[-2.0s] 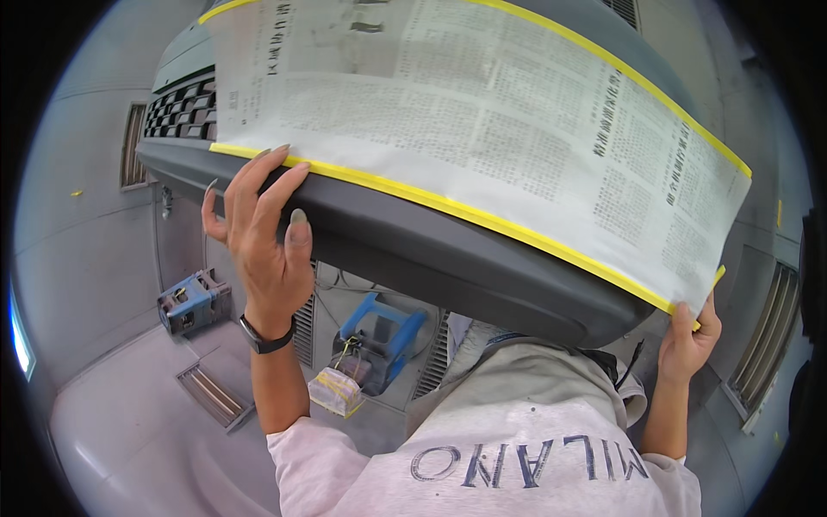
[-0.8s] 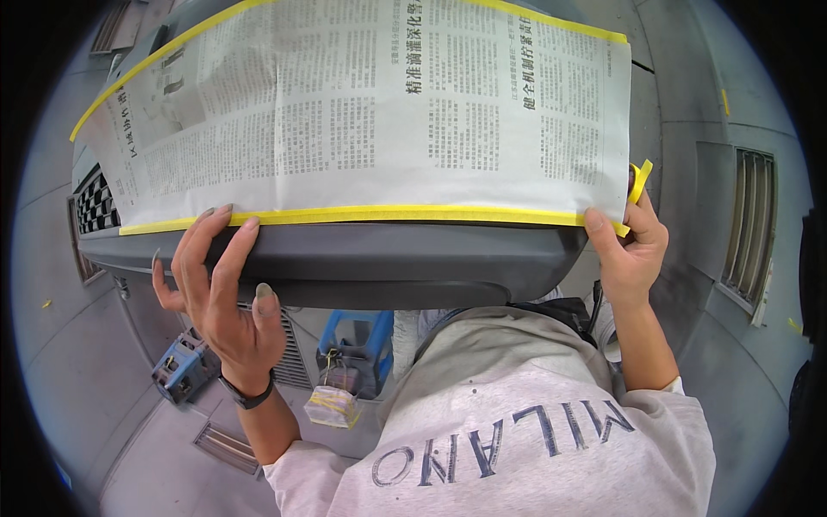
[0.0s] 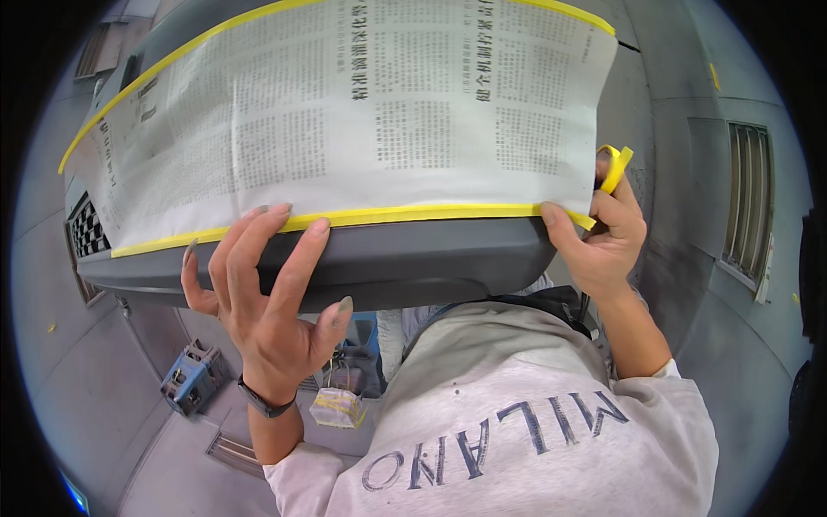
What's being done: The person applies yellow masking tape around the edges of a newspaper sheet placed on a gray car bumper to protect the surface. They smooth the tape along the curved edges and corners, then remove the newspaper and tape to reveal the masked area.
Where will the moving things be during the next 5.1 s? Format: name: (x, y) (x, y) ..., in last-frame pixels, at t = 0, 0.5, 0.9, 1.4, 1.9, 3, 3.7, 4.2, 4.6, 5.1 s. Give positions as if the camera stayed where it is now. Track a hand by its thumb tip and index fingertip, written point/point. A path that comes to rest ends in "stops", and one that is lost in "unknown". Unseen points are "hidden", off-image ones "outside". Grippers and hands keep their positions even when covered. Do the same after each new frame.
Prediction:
newspaper sheet edged with yellow tape: (284, 114) (280, 112) (287, 108) (283, 119) (288, 115) (262, 113) (271, 104) (278, 97) (281, 100) (284, 97)
roll of yellow masking tape: (612, 169) (605, 172) (602, 168) (614, 173) (618, 169) (597, 132) (601, 156) (599, 149) (599, 140) (588, 131)
left hand: (347, 294)/(315, 231) (433, 299)/(394, 231) (524, 297)/(494, 233) (294, 281)/(278, 248) (94, 279)/(103, 264) (439, 294)/(463, 220) (473, 298)/(493, 225) (487, 293)/(510, 225) (491, 291)/(516, 222) (499, 281)/(521, 215)
right hand: (542, 209)/(558, 204) (534, 213)/(562, 219) (532, 214)/(569, 219) (549, 215)/(580, 225) (565, 208)/(576, 206) (539, 188)/(565, 191) (533, 210)/(561, 206) (538, 204)/(561, 196) (546, 195)/(560, 183) (545, 192)/(557, 182)

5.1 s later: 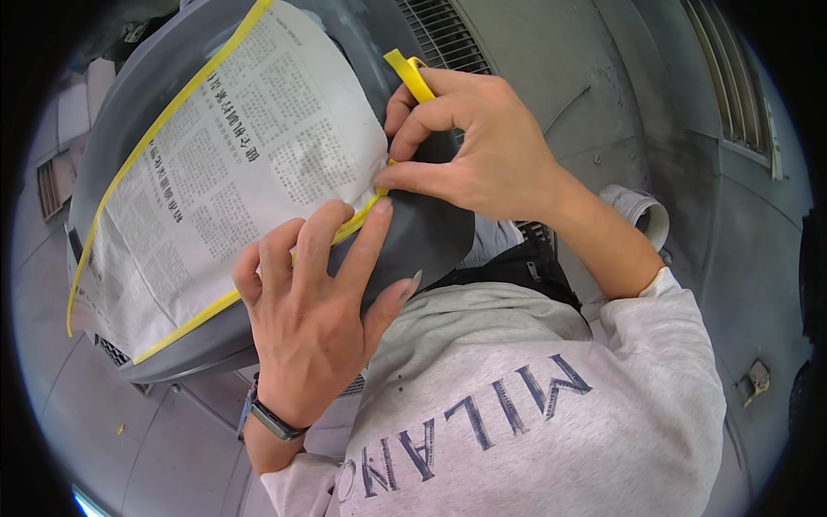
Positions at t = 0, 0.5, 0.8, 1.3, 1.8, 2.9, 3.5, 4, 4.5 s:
newspaper sheet edged with yellow tape: (163, 222) (157, 222) (152, 223) (127, 242) (158, 234) (162, 225) (148, 246) (148, 246) (146, 259)
roll of yellow masking tape: (413, 80) (386, 77) (399, 79) (423, 81) (389, 78) (357, 76) (398, 26) (452, 66) (550, 110)
left hand: (390, 286)/(375, 217) (398, 279)/(380, 213) (327, 239)/(338, 165) (300, 168)/(298, 148) (389, 284)/(380, 233) (434, 266)/(398, 203) (449, 255)/(392, 199) (298, 288)/(268, 266) (412, 207)/(322, 168)
right hand: (392, 179)/(403, 160) (398, 170)/(404, 154) (402, 169)/(408, 153) (410, 174)/(414, 158) (408, 174)/(413, 162) (408, 157)/(398, 138) (384, 106)/(390, 86) (438, 138)/(446, 125) (519, 180)/(525, 168)

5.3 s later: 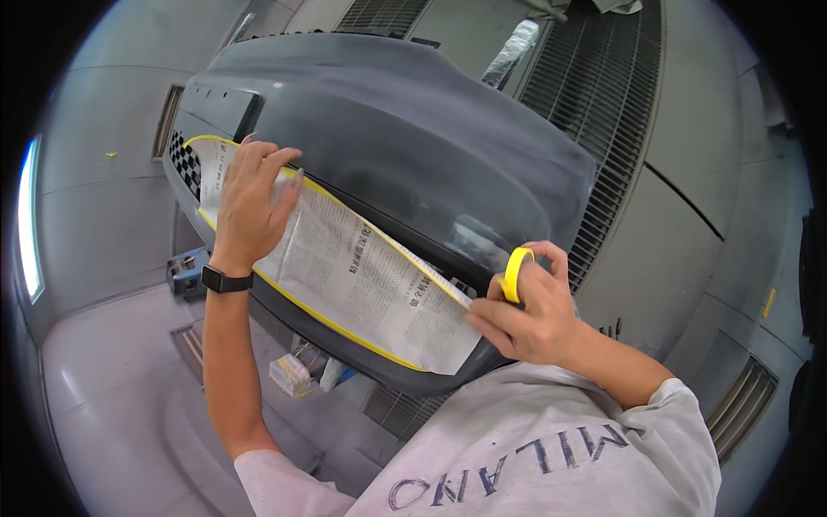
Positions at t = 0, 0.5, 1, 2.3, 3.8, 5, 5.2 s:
roll of yellow masking tape: (518, 275) (550, 251) (558, 273) (571, 274) (561, 293) (566, 277) (573, 273)
left hand: (292, 179)/(288, 160) (302, 168)/(283, 164) (255, 141)/(237, 152) (270, 175)/(277, 164) (263, 150)/(256, 141) (268, 159)/(246, 156) (268, 160)/(245, 156)
right hand: (475, 313)/(484, 307) (496, 294)/(509, 296) (503, 315)/(520, 323) (512, 310)/(525, 313) (502, 362)/(516, 358) (517, 322)/(526, 322) (522, 317)/(531, 321)

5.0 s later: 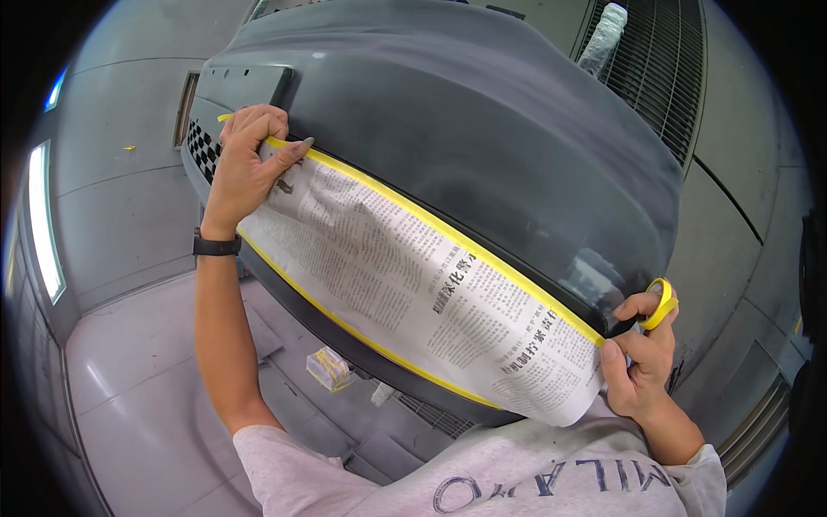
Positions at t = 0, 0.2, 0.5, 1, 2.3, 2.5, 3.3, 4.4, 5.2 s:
newspaper sheet edged with yellow tape: (381, 271) (380, 267) (383, 268) (384, 269) (387, 274) (387, 276) (391, 278) (403, 273) (391, 265)
roll of yellow masking tape: (658, 304) (664, 300) (664, 302) (660, 304) (655, 311) (660, 307) (670, 300) (662, 287) (655, 283)
left hand: (304, 145)/(275, 143) (304, 147)/(274, 143) (305, 144)/(274, 142) (307, 148)/(272, 145) (313, 210)/(341, 173) (311, 210)/(338, 171) (334, 231)/(363, 186) (381, 277)/(421, 222) (455, 320)/(488, 269)
right hand: (604, 351)/(611, 350) (610, 346)/(616, 348) (610, 348)/(616, 353) (610, 351)/(616, 354) (596, 361)/(608, 362) (600, 355)/(610, 354) (600, 339)/(612, 340) (591, 327)/(606, 334) (587, 327)/(603, 336)

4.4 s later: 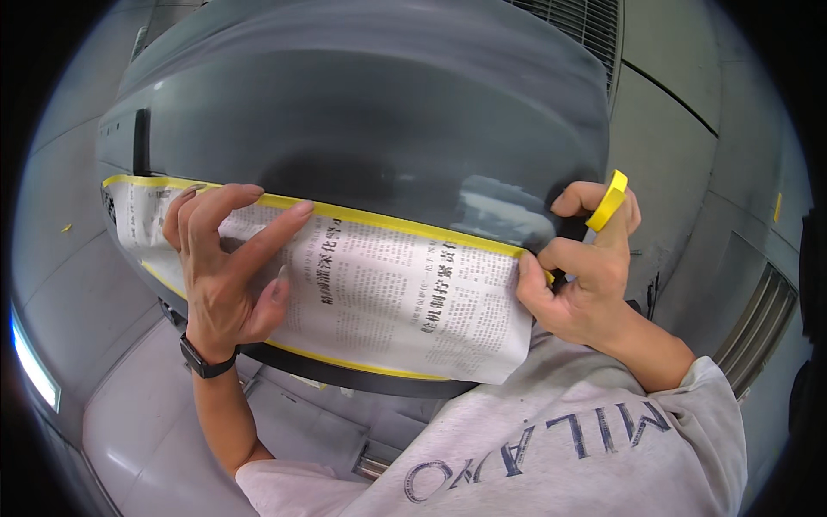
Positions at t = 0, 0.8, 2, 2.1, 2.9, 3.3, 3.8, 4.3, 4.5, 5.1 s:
newspaper sheet edged with yellow tape: (284, 274) (266, 272) (271, 277) (274, 276) (270, 274) (269, 271) (270, 274) (262, 269) (268, 279) (266, 265)
roll of yellow masking tape: (607, 202) (598, 199) (588, 201) (589, 205) (582, 200) (577, 197) (573, 193) (656, 169) (651, 123) (372, 85)
left hand: (275, 283)/(292, 211) (360, 304)/(379, 237) (365, 306)/(377, 234) (340, 303)/(346, 224) (395, 315)/(418, 248) (423, 318)/(450, 255) (450, 323)/(485, 262) (429, 309)/(455, 254) (292, 273)/(304, 215) (158, 185)/(152, 163)
right hand: (529, 267)/(551, 272) (523, 269)/(546, 275) (516, 274)/(539, 275) (518, 279)/(541, 281) (521, 273)/(539, 273) (517, 271)/(533, 267) (516, 268)/(534, 264) (588, 228)/(608, 230) (590, 194)/(604, 191) (396, 204)/(368, 180)

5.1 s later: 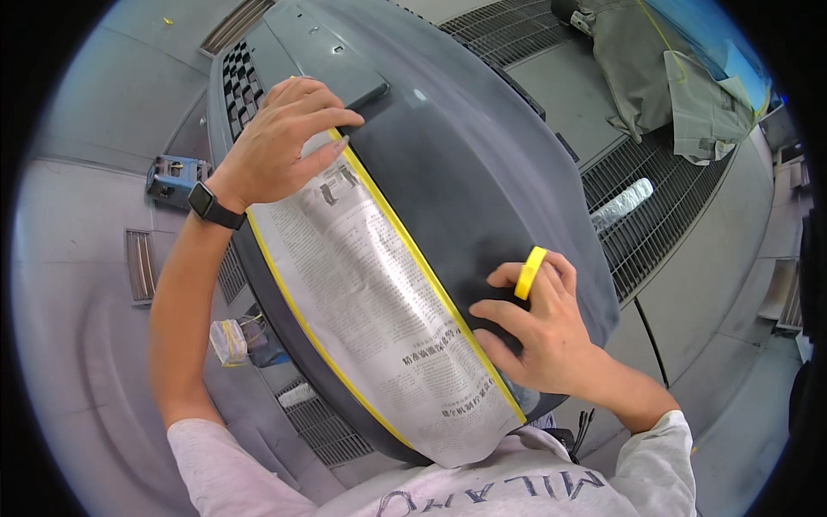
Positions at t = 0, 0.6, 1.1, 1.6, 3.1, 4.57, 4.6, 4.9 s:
newspaper sheet edged with yellow tape: (359, 291) (355, 274) stops
roll of yellow masking tape: (530, 273) (503, 269) (503, 271) (497, 253) (422, 149) (406, 127) stops
left hand: (335, 146)/(348, 125) (323, 162)/(306, 151) (343, 162)/(324, 149) (345, 162)/(324, 150) (293, 115)/(286, 105) (320, 137)/(305, 120) stops
right hand: (485, 338)/(486, 316) (466, 323)/(446, 296) (466, 319)/(443, 294) (447, 316)/(429, 272) (385, 227)/(373, 185) (371, 202)/(362, 160) stops

